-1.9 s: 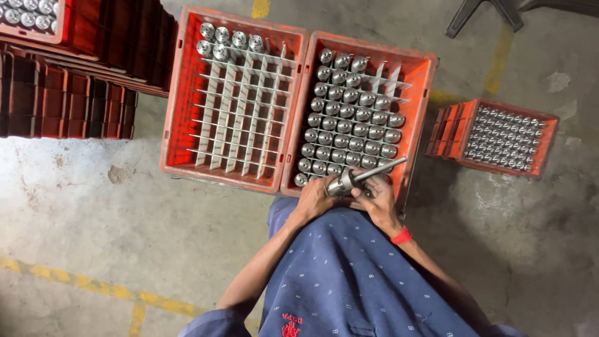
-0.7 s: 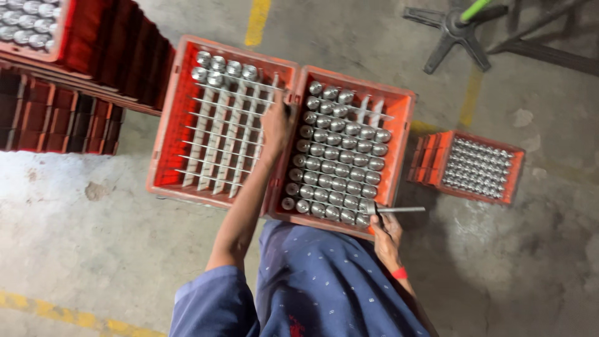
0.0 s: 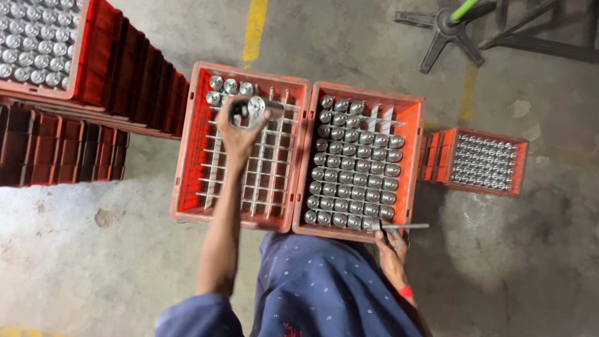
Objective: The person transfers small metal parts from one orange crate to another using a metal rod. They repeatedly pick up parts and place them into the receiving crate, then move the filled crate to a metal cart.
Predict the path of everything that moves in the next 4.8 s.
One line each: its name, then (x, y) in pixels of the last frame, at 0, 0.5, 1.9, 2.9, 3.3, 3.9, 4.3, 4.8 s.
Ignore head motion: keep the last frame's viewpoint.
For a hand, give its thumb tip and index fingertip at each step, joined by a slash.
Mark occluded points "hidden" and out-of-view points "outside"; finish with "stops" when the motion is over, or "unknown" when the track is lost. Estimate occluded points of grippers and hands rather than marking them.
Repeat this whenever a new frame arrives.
metal rod tool with round head: (398, 226) (375, 199) (409, 214) (377, 204) (372, 205) (429, 197) (428, 201) (407, 215)
shiny cylindrical metal part: (256, 106) (335, 214) (368, 124) stops
shiny cylindrical metal part: (229, 101) (229, 101) (229, 102) (283, 164) (341, 220) (369, 188) (370, 108) (371, 109)
left hand: (271, 111)/(252, 97) (336, 220)/(332, 207) (250, 105)/(232, 91) (303, 165)/(293, 164) (351, 230)/(342, 215) (374, 201)/(364, 176) (359, 122)/(366, 102) (256, 93)/(234, 73)
right hand: (376, 232)/(379, 220) (356, 216)/(356, 199) (388, 220)/(392, 209) (357, 215)/(357, 203) (357, 223)/(356, 205) (409, 206)/(413, 193) (407, 207)/(409, 196) (389, 224)/(389, 214)

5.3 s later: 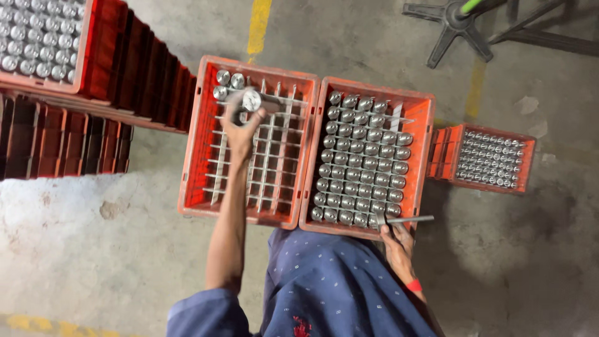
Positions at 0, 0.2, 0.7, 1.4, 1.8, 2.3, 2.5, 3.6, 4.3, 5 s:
metal rod tool with round head: (403, 220) (386, 201) (385, 208) (440, 205) (427, 213) (407, 218) (396, 209) (439, 192) (418, 208) (404, 220)
shiny cylindrical metal part: (251, 100) (302, 159) (355, 218) (385, 117) (392, 123) stops
shiny cylindrical metal part: (220, 93) (220, 93) (220, 93) (220, 93) (220, 93) (217, 94) (226, 119) (365, 145) (396, 109) (396, 109)
shiny cylindrical metal part: (238, 81) (238, 81) (238, 81) (238, 81) (238, 81) (238, 81) (238, 81) (238, 81) (238, 81) (238, 100)
left hand: (265, 112)/(251, 89) (326, 158)/(310, 171) (364, 228)/(354, 213) (369, 126)/(393, 108) (261, 110)/(260, 90) (226, 95)/(206, 85) (245, 122)/(237, 110) (364, 153)/(369, 131) (285, 90)/(259, 80) (249, 105)/(228, 89)
right hand: (384, 227)/(384, 216) (366, 213)/(366, 200) (368, 226)/(368, 207) (417, 210)/(421, 199) (404, 219)/(408, 208) (386, 224)/(389, 213) (376, 219)/(377, 206) (413, 199)/(417, 188) (396, 214)/(397, 205) (383, 225)/(387, 212)

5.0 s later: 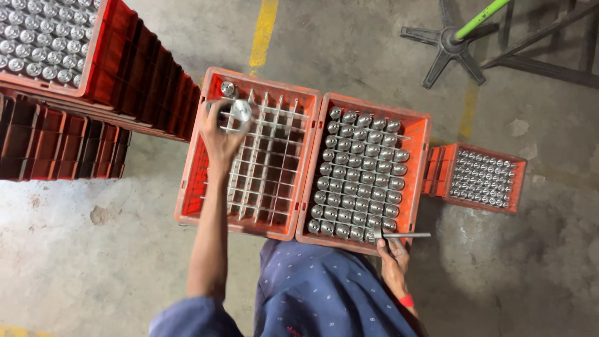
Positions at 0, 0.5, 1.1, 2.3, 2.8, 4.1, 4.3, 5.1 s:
metal rod tool with round head: (400, 235) (377, 208) (404, 226) (421, 223) (399, 230) (413, 211) (443, 215) (383, 225)
shiny cylindrical metal part: (241, 110) (337, 228) (365, 234) (405, 142) stops
shiny cylindrical metal part: (227, 89) (227, 89) (227, 89) (227, 89) (227, 89) (357, 216) (375, 153) (409, 128)
left hand: (252, 116)/(232, 100) (341, 235)/(336, 222) (367, 244)/(366, 226) (245, 110)/(234, 90) (238, 84)/(221, 75) (357, 226)/(353, 206) (371, 161)/(360, 145) (369, 194)/(371, 175)
right hand: (379, 239)/(382, 227) (360, 229)/(358, 208) (386, 244)/(385, 223) (401, 233)/(404, 219) (377, 238)/(382, 225) (393, 223)/(394, 209) (421, 217)/(423, 207) (369, 240)/(370, 235)

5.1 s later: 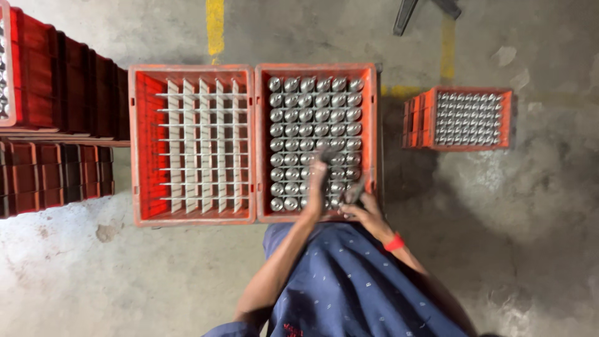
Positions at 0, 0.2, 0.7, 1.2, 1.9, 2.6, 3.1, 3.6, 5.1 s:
metal rod tool with round head: (357, 189) (351, 205) (333, 216) (407, 215) (434, 168) (492, 174) (530, 145) (539, 114) (429, 201)
orange crate with dividers: (316, 142) (316, 142) (319, 137) (346, 166) (363, 191) (435, 201) (482, 140) (492, 106) (485, 113)
left hand: (321, 162)/(327, 142) (340, 206)/(326, 176) (289, 219)/(292, 204) (369, 240)/(369, 230) (288, 198)/(288, 202) (380, 234)/(369, 234) (445, 134)/(425, 136) (460, 93)/(444, 98) (387, 288)/(385, 286)
right hand: (344, 207)/(347, 201) (350, 205)/(341, 206) (322, 202)/(315, 211) (384, 213)/(377, 213) (423, 184)/(431, 178) (475, 186)/(470, 177) (506, 145)/(513, 146) (516, 112)/(520, 114) (416, 212)/(416, 217)

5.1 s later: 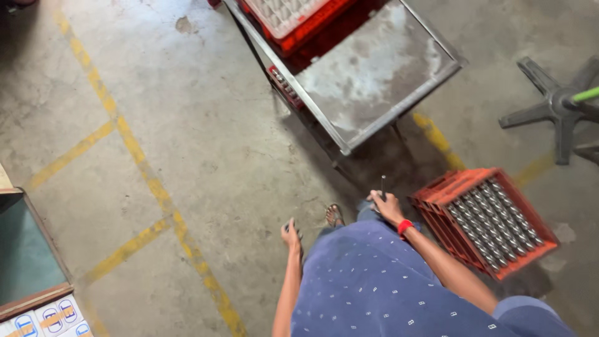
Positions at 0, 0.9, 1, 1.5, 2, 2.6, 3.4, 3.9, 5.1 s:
metal rod tool with round head: (383, 190) (329, 16) (330, 17) (373, 101) (394, 143) (402, 144) outside outside outside
orange crate with dividers: (299, 17) outside outside (349, 30) (379, 68) (385, 68) (375, 60) stops
left hand: (289, 206)/(289, 209) (224, 140)/(224, 145) (223, 124)/(222, 128) (284, 39)/(279, 26) (303, 84)/(308, 65) (310, 85)/(315, 65) outside outside outside
right hand: (366, 184)/(362, 194) outside/(328, 20) (305, 9)/(323, 29) (355, 92)/(365, 96) (385, 132)/(390, 140) (395, 130)/(401, 141) outside outside outside

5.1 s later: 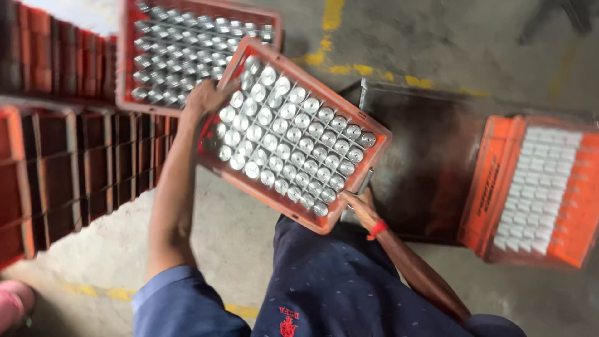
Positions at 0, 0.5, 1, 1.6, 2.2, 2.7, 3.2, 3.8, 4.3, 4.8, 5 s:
metal rod tool with round head: (363, 185) (413, 242) (413, 257) (402, 247) (518, 264) outside (577, 190) (566, 185) (564, 185) outside (557, 202)
orange crate with dividers: (535, 192) (535, 192) (535, 192) (535, 192) (535, 192) (535, 192) (531, 181) (520, 174) stops
orange crate with dividers: (292, 136) (354, 191) (401, 177) (421, 170) (419, 171) (413, 165) (413, 165) (406, 164) (410, 165) (406, 159) (406, 159)
left hand: (242, 85)/(220, 94) (313, 143)/(303, 138) (428, 115)/(400, 101) (479, 118)/(445, 94) (349, 211)/(332, 200) (385, 203)/(360, 198) (362, 196)/(338, 200) (349, 197)/(336, 197) (355, 198)/(342, 197) (369, 213)/(374, 189) (413, 219)/(424, 206)
right hand: (339, 191)/(339, 185) (396, 240)/(395, 243) (392, 241)/(388, 243) (392, 226)/(380, 225) (512, 242)/(498, 246) (589, 182)/outside (551, 195)/(552, 177) (543, 193)/(545, 176) (544, 189)/(551, 170) outside (584, 191)/(564, 190)

